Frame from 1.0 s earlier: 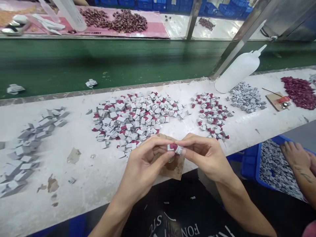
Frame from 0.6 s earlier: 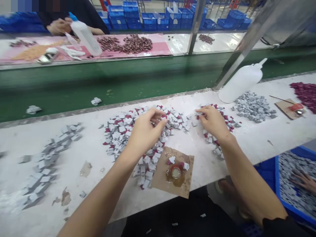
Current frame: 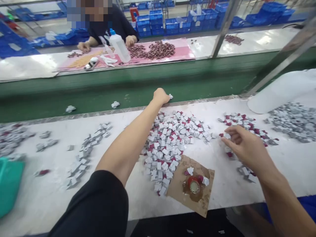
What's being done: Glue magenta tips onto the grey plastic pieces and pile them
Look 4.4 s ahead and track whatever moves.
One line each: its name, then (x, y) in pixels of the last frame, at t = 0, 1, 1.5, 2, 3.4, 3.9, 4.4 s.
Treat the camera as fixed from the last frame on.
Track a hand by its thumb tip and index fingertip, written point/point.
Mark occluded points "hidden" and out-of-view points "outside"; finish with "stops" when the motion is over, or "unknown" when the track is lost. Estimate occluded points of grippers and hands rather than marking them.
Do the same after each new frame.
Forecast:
grey and magenta assembled piece: (170, 97) (154, 115) stops
magenta-tipped grey piece: hidden (210, 177) (202, 182) (206, 168) (174, 95) (167, 95) (167, 95)
grey plastic piece: hidden hidden hidden (153, 153) (171, 95) (164, 96) (164, 96)
magenta-tipped grey piece: hidden hidden hidden hidden (219, 119) (214, 153) (210, 160)
left hand: (171, 94)/(167, 91) (115, 141)/(111, 142) (124, 156)/(119, 152) (162, 165)/(159, 157) (178, 95)/(176, 94) (166, 110)/(163, 102) (97, 184)/(89, 177)
right hand: (221, 137)/(224, 136) (210, 184)/(207, 179) (206, 192)/(201, 188) (214, 179)/(208, 172) (218, 120)/(213, 117) (211, 153)/(210, 150) (212, 165)/(211, 159)

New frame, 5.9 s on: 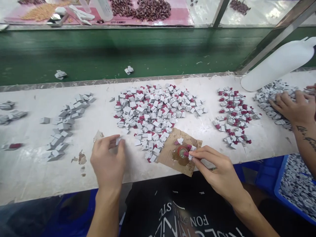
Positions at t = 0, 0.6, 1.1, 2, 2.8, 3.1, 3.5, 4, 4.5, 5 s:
magenta-tipped grey piece: (190, 153) (207, 135) (199, 133) (158, 65) (117, 64) stops
grey plastic piece: (118, 140) (176, 134) (192, 131) (156, 65) (114, 64) stops
magenta-tipped grey piece: hidden hidden hidden hidden (181, 151) (187, 162) (190, 159) (187, 156) (196, 151) (205, 135)
grey plastic piece: hidden hidden hidden hidden hidden hidden hidden (108, 138) (137, 136) (194, 132)
left hand: (123, 139)/(121, 137) (176, 137)/(172, 131) (193, 136)/(189, 132) (160, 62)/(155, 63) (185, 151)/(191, 148) (101, 142)/(99, 138) (73, 135)/(68, 136) (113, 140)/(111, 135) (142, 139)/(136, 130) (200, 138)/(196, 131)
right hand: (193, 157)/(187, 157) (201, 137)/(197, 133) (193, 136)/(191, 132) (223, 109)/(217, 109) (186, 149)/(184, 145) (194, 160)/(193, 153) (197, 159)/(194, 155) (192, 157)/(187, 154) (195, 151)/(191, 146) (203, 137)/(202, 130)

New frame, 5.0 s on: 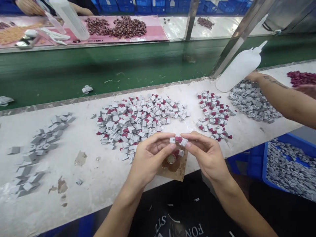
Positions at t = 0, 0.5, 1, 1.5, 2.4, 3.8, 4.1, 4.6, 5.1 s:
magenta-tipped grey piece: (181, 141) (183, 137) (181, 129) (147, 77) (17, 100) stops
grey plastic piece: (172, 140) (176, 136) (175, 129) (144, 78) (13, 101) stops
magenta-tipped grey piece: hidden hidden hidden (203, 102) (155, 160) (173, 158) (176, 145) (179, 138) (153, 76)
grey plastic piece: hidden hidden hidden hidden hidden (98, 164) (148, 149) (173, 138) (149, 80)
left hand: (180, 144)/(177, 138) (182, 141)/(181, 133) (185, 131)/(181, 124) (155, 66)/(145, 77) (161, 163)/(166, 157) (110, 162)/(105, 161) (157, 152)/(153, 145) (177, 143)/(177, 139) (151, 87)/(151, 85)
right hand: (183, 143)/(181, 137) (183, 141)/(183, 133) (183, 129)/(179, 125) (200, 106)/(198, 105) (168, 157)/(166, 156) (180, 159)/(176, 157) (182, 145)/(179, 139) (179, 143)/(175, 137) (202, 111)/(202, 109)

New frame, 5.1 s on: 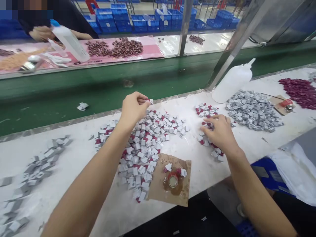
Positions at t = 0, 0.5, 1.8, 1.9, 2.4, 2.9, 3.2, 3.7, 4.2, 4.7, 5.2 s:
magenta-tipped grey piece: (151, 101) (132, 95) (93, 123) stops
grey plastic piece: (148, 102) hidden (90, 125) stops
magenta-tipped grey piece: hidden hidden (179, 175) (177, 179) (173, 190) (185, 180) (185, 176) (184, 174) (140, 97) (59, 137) (59, 137)
grey plastic piece: hidden hidden (61, 187) (73, 188) (127, 188) (162, 182) (175, 178) (178, 174) (137, 98) (55, 139) (55, 139)
pile of grey plastic pieces: (35, 173) (35, 173) (35, 173) (35, 173) (35, 173) (35, 173) (35, 173) (35, 173) (35, 173) (35, 173) (19, 193)
left hand: (149, 105)/(149, 102) (138, 94)/(134, 93) (72, 179)/(65, 183) (85, 180)/(77, 181) (139, 181)/(134, 175) (171, 173)/(169, 167) (182, 170)/(181, 164) (180, 166)/(181, 162) (144, 96)/(140, 96) (84, 146)/(83, 140) (15, 199)/outside
right hand: (202, 125)/(202, 122) (204, 129)/(202, 129) (185, 173)/(184, 165) (183, 176)/(182, 168) (182, 187)/(175, 184) (189, 174)/(185, 168) (189, 169)/(186, 163) (185, 171)/(180, 161) (185, 159)/(182, 157) (166, 154)/(163, 145) (7, 175)/(16, 156)

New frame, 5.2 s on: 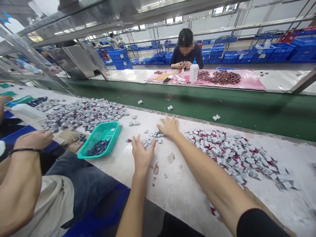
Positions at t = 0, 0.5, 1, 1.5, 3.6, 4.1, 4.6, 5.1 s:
pile of grey plastic pieces: (153, 137) (160, 150) (163, 156) stops
grey plastic piece: hidden hidden hidden hidden hidden (222, 205) (246, 215) (289, 227)
left hand: (155, 139)/(142, 133) (158, 143)/(158, 139) (155, 156)/(157, 148) (169, 183)/(165, 167) unknown
right hand: (156, 126)/(159, 119) (157, 137)/(157, 138) (172, 151)/(165, 143) outside outside outside outside/(279, 235) outside/(311, 236)

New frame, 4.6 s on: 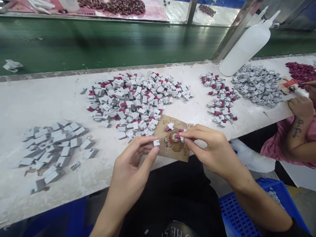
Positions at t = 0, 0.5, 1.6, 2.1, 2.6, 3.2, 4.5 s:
magenta-tipped grey piece: (180, 136) (188, 127) (140, 52) (120, 46) (103, 44) hidden hidden
grey plastic piece: (157, 143) (174, 128) (136, 52) (117, 46) (100, 46) hidden hidden
white glue squeeze bottle: (245, 49) (245, 49) (245, 49) (241, 46) (231, 87) (213, 167) (217, 174)
left hand: (159, 145)/(158, 140) (178, 130)/(177, 127) (140, 54)/(139, 56) (127, 40)/(116, 45) (246, 177)/(210, 129) (219, 187)/(212, 176) (218, 191)/(211, 167)
right hand: (184, 138)/(175, 139) (190, 130)/(186, 123) (230, 56)/(247, 51) (231, 42)/(259, 32) unknown

